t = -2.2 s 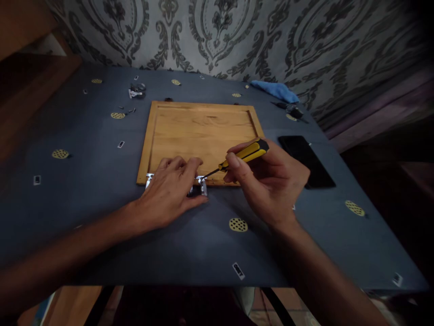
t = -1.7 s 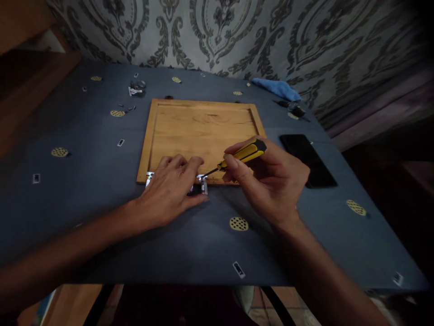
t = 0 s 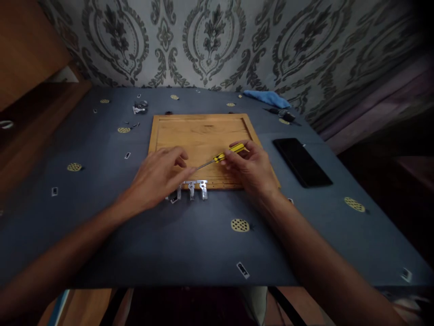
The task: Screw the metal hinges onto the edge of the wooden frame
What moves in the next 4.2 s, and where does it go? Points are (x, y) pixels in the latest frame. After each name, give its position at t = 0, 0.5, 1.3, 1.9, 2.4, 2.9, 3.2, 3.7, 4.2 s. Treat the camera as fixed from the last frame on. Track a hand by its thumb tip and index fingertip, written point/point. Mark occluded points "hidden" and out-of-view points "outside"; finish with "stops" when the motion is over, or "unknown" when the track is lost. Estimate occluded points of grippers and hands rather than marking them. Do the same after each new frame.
yellow and black screwdriver: (221, 157) (225, 154) (234, 159) (230, 162) (228, 164) (228, 164) (227, 164) (238, 154) (229, 154)
left hand: (196, 169)/(188, 166) (203, 199)/(207, 175) (207, 201)/(205, 175) (207, 199)/(205, 176) (206, 198)/(204, 177) (206, 199)/(204, 176) (206, 198)/(204, 177) (206, 199)/(204, 177) (206, 201)/(204, 181)
right hand: (218, 150)/(231, 146) (221, 147)/(228, 144) (233, 147)/(240, 155) (220, 156)/(232, 163) (220, 162)/(219, 161) (214, 161)/(221, 162) (212, 162)/(221, 164) (237, 140)/(243, 148) (225, 143)/(238, 146)

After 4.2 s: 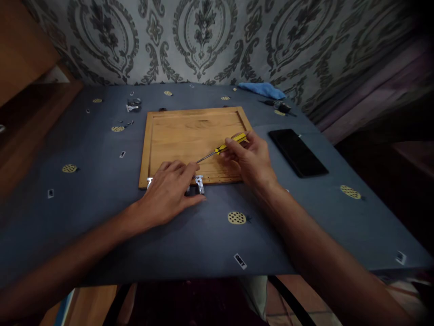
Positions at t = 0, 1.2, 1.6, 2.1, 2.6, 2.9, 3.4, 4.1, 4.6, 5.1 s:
yellow and black screwdriver: (222, 148) (218, 150) (223, 151) (231, 152) (227, 152) (227, 151) (240, 145) stops
small metal screw: hidden hidden hidden hidden (118, 124) (170, 138) (200, 156) (203, 154) (208, 154) (203, 156)
left hand: (201, 195)/(198, 175) (129, 127)/(122, 120) (127, 130)/(120, 124) (118, 125)/(121, 125) (121, 125)/(118, 122) (175, 137)/(166, 134) (206, 159)/(196, 146) (209, 153)/(199, 148) (218, 153)/(206, 153) (199, 155)/(210, 146)
right hand: (218, 137)/(231, 139) (217, 138)/(220, 153) (219, 137)/(221, 150) (222, 134)/(225, 149) (217, 141)/(219, 153) (207, 155)/(202, 159) (201, 158)/(193, 157) (203, 151)/(205, 160) (206, 149)/(208, 158) (204, 154)/(203, 162)

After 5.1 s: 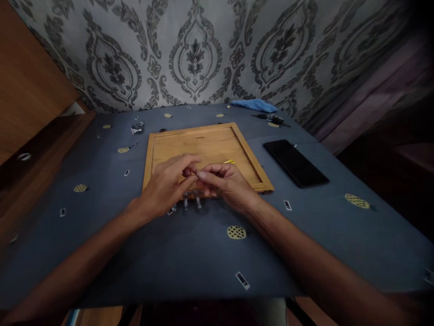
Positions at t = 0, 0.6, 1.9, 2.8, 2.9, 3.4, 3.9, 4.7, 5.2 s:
small metal screw: (196, 174) hidden (196, 172) (198, 173) (199, 171) (203, 168) (203, 170) (199, 192) (199, 194)
left hand: (194, 172)/(203, 165) (202, 176)/(203, 173) (200, 170)/(194, 152) (199, 172)/(192, 158) (197, 173)/(193, 166) (205, 212)/(202, 180) (203, 211)/(199, 179) (200, 208)/(199, 180) (199, 207)/(198, 186)
right hand: (194, 173)/(198, 179) (200, 173)/(199, 178) (195, 173)/(196, 173) (196, 172)/(201, 179) (196, 170)/(204, 176) (198, 169)/(209, 174) (198, 169)/(209, 174) (199, 192)/(203, 196) (200, 194)/(202, 198)

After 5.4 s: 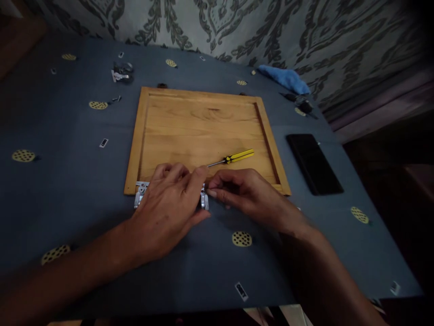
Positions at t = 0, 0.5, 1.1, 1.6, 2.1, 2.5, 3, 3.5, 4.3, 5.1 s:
yellow and black screwdriver: (230, 158) (230, 158) (230, 158) (230, 158) (230, 158) (230, 158) (229, 158) (256, 151) (275, 168) (263, 174)
right hand: (207, 192)/(209, 196) (204, 191)/(208, 197) (190, 192)/(207, 196) (193, 192)/(202, 196) (195, 191)/(199, 196) (211, 185)/(212, 190) (238, 161)/(225, 151) (254, 151)/(256, 147) (291, 157)/(262, 163) (264, 173)/(249, 172)

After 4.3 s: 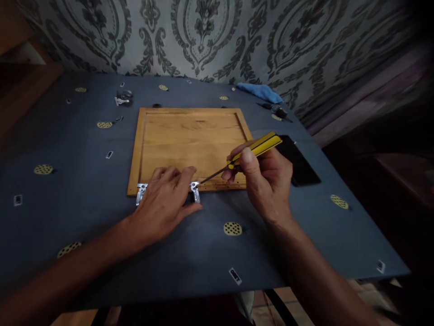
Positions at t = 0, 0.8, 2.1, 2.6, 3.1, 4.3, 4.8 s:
yellow and black screwdriver: (240, 159) (230, 164) (206, 172) (226, 168) (223, 167) (211, 179) (206, 175)
right hand: (241, 148)/(233, 157) (224, 160)/(224, 165) (193, 181)/(195, 173) (211, 167)/(217, 163) (207, 167)/(216, 164) (196, 184)/(205, 178) (184, 179)/(205, 170)

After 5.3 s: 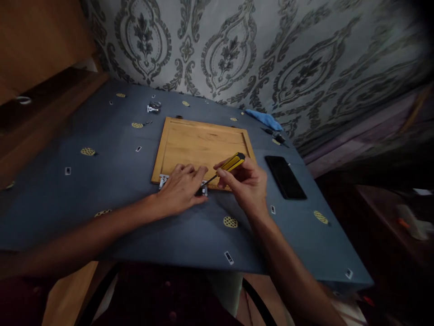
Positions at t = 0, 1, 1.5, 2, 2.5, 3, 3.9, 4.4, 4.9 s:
right hand: (212, 170)/(219, 168) (223, 165)/(229, 170) (218, 173)/(214, 168) (208, 169)/(210, 162) (223, 170)/(220, 163) (220, 173)/(227, 170) (224, 171)/(225, 165) (223, 172)/(226, 168) (223, 173)/(228, 166)

